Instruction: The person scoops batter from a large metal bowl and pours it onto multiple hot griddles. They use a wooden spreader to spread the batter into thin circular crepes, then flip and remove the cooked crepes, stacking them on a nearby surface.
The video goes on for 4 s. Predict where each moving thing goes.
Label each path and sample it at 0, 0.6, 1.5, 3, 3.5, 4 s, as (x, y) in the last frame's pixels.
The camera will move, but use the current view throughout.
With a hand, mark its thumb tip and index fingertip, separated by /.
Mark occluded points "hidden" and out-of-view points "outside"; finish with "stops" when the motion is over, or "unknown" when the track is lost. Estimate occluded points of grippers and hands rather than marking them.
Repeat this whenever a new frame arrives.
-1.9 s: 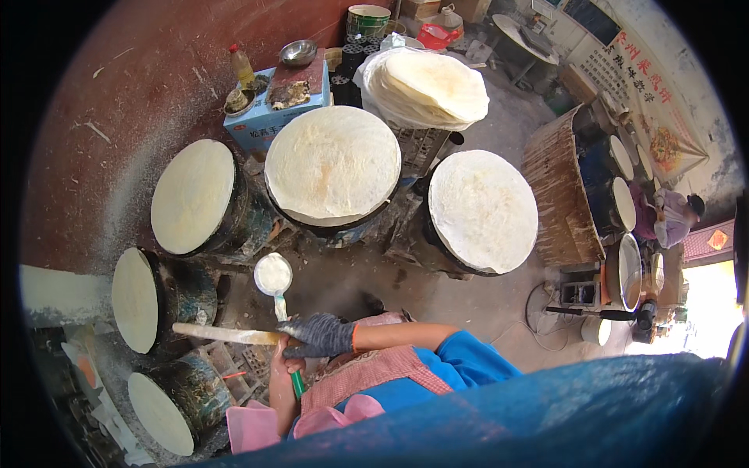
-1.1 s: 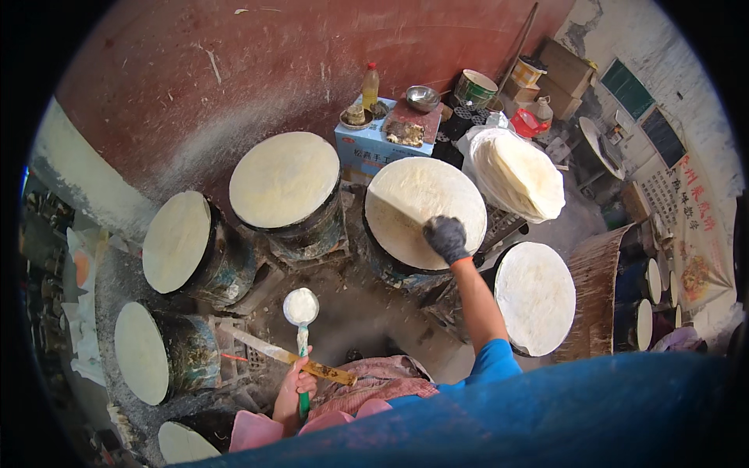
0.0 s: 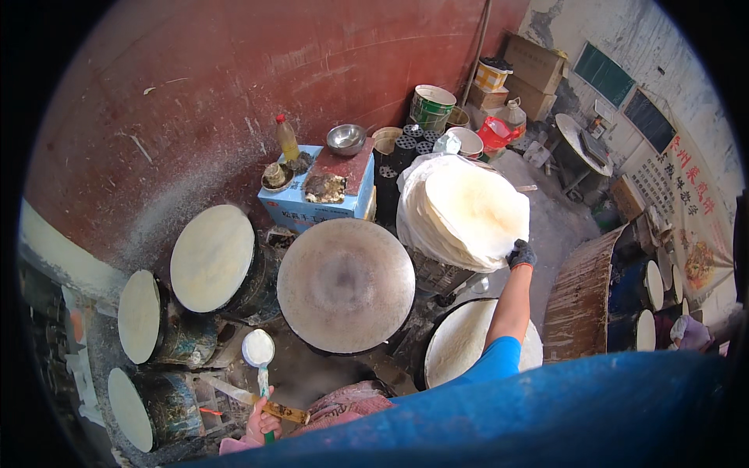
metal ladle with green handle: (263, 378) (242, 404) outside outside (265, 370) (332, 257)
long flat wooden spreader: (255, 401) (246, 424) outside outside (367, 367) (395, 332)
left hand: (263, 399)/(269, 388) (261, 417)/(258, 407) outside outside (266, 382)/(272, 375) (322, 281)/(327, 260)
right hand: (516, 239)/(519, 242) (302, 349)/(294, 344) outside outside (419, 431)/(429, 426) (393, 377)/(403, 372)

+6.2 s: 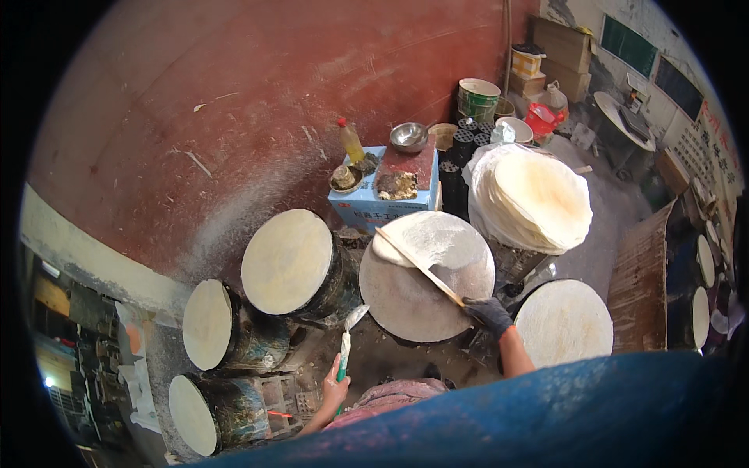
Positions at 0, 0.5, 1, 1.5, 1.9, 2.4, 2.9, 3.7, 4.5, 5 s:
metal ladle with green handle: (346, 342) (338, 357) (326, 378) (319, 390) (320, 399) (305, 392) (279, 396) (289, 391) (331, 385) (305, 386)
long flat wooden spreader: (424, 269) (433, 264) (424, 244) (409, 240) (437, 277) (499, 346) (423, 337) (454, 324) (472, 262) (478, 292)
left hand: (348, 381)/(339, 357) (346, 392)/(332, 370) (338, 405)/(326, 389) (334, 415)/(323, 399) (334, 423)/(326, 411) (310, 417)/(308, 405) (281, 429)/(282, 405) (291, 420)/(297, 401) (330, 416)/(333, 394) (308, 412)/(310, 392)
right hand: (475, 301)/(471, 298) (478, 288)/(475, 285) (474, 274)/(474, 269) (467, 259)/(462, 252) (497, 283)/(493, 279) (499, 370)/(503, 366) (427, 391)/(433, 389) (448, 370)/(454, 367) (487, 311)/(487, 310) (468, 348)/(467, 347)

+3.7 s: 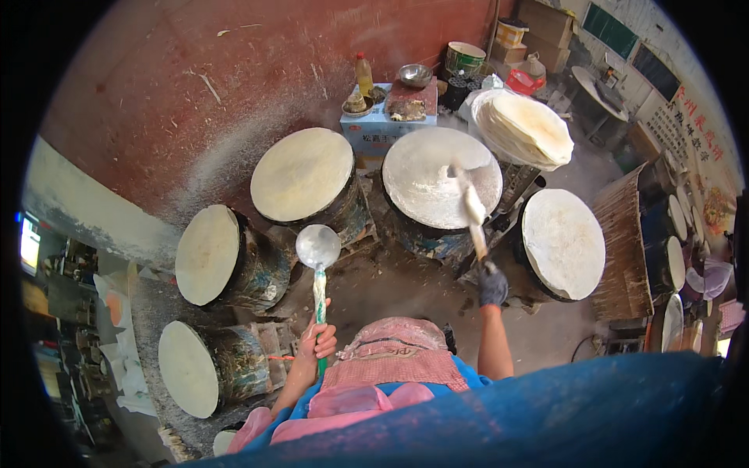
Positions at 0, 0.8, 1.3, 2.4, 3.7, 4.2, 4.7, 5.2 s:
metal ladle with green handle: (320, 288) (364, 279) (336, 281) (421, 201) (414, 290) (413, 291) (388, 286) (400, 280)
long flat wooden spreader: (473, 216) (481, 166) (488, 192) (464, 225) (362, 293) (398, 305) (372, 302) (395, 304)
thin round crepe: (563, 243) (563, 243) (563, 243) (563, 243) (563, 243) (557, 244) (606, 189) (557, 104)
left hand: (323, 324)/(328, 301) (366, 313)/(365, 291) (342, 311)/(342, 289) (430, 218)/(425, 213) (408, 305)/(415, 297) (409, 306)/(418, 297) (386, 301)/(391, 291) (405, 299)/(408, 286)
right hand: (472, 261)/(475, 260) (498, 208)/(497, 209) (484, 244)/(483, 243) (480, 271)/(482, 262) (446, 316)/(448, 302) (548, 276)/(549, 274) (630, 180)/(637, 182) (610, 93)/(609, 94)

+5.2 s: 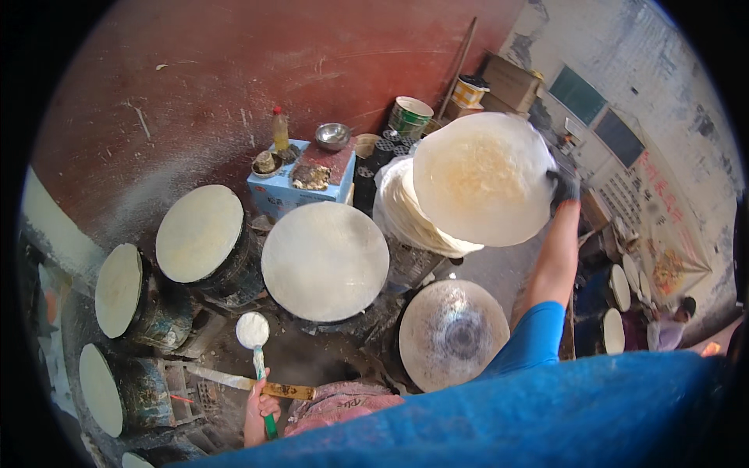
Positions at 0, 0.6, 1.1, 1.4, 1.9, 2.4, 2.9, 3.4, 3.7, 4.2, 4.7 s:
metal ladle with green handle: (259, 364) (261, 364) (255, 371) (241, 385) outside outside outside hidden hidden (331, 464) (458, 331)
long flat wooden spreader: (252, 385) (252, 388) (247, 394) (232, 403) outside outside outside hidden outside (398, 438) (482, 378)
thin round crepe: (483, 179) (444, 207) (446, 202) stops
left hand: (262, 382)/(266, 370) (263, 384)/(269, 374) (259, 391)/(263, 379) (249, 401)/(251, 388) outside outside outside unknown
right hand: (547, 170)/(547, 170) (475, 223)/(492, 223) (437, 223)/(443, 218) (332, 301)/(331, 304) (261, 446)/(257, 439) outside outside outside outside outside/(454, 461) (477, 424)/(486, 417)

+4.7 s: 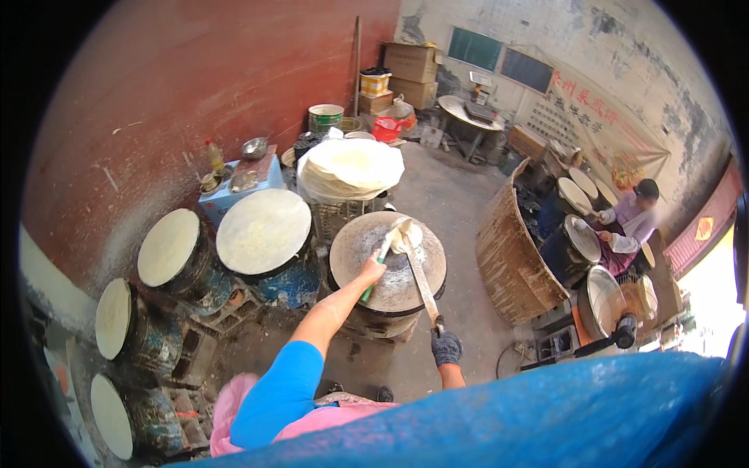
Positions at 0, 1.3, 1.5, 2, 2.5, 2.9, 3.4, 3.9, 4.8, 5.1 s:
metal ladle with green handle: (384, 250) (312, 302) (313, 305) (313, 320) (303, 335) (293, 358) (289, 373) (287, 383) (262, 373) (263, 370)
long flat wooden spreader: (423, 284) (385, 256) (397, 250) (392, 260) (401, 233) (390, 223) (371, 234) (364, 249) (406, 313) (363, 304)
left hand: (380, 266)/(378, 247) (307, 332)/(303, 309) (310, 338)/(304, 315) (315, 351)/(306, 330) (318, 363)/(302, 346) (309, 379)/(292, 369) (306, 395)/(294, 385) (302, 408)/(293, 397) (263, 405)/(263, 383) (265, 405)/(265, 381)
right hand: (440, 333)/(447, 325) (410, 292)/(412, 287) (422, 293)/(421, 289) (430, 283)/(431, 286) (429, 266)/(429, 265) (425, 253)/(423, 251) (424, 252)/(419, 251) (419, 252)/(414, 254) (403, 360)/(408, 359) (389, 351)/(394, 350)

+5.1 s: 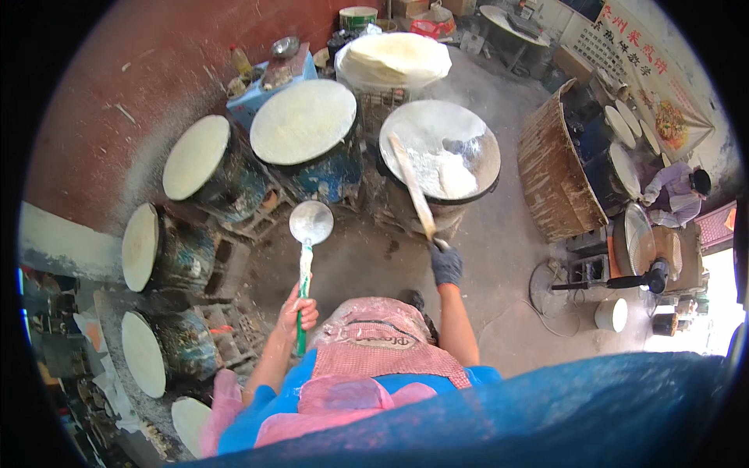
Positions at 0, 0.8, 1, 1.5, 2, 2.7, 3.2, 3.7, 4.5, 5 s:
metal ladle with green handle: (305, 264) (343, 252) (357, 249) (360, 251) (338, 245) (382, 170) (370, 192) (355, 205) (215, 319) (202, 329)
long flat wooden spreader: (414, 192) (449, 205) (475, 166) (494, 142) (447, 169) (466, 174) (434, 190) (440, 205) (172, 273) (155, 292)
left hand: (308, 304)/(308, 278) (345, 287)/(345, 263) (355, 281)/(355, 261) (368, 285)/(366, 261) (339, 272)/(340, 253) (389, 190)/(382, 182) (386, 211)/(383, 203) (353, 226)/(364, 213) (224, 326)/(228, 339) (211, 334)/(213, 348)
right hand: (440, 244)/(445, 243) (478, 236)/(478, 241) (486, 228)/(487, 231) (494, 184)/(493, 185) (476, 221)/(476, 220) (499, 223)/(503, 218) (462, 254)/(468, 250) (453, 240)/(460, 240) (202, 238)/(198, 233) (154, 244)/(152, 244)

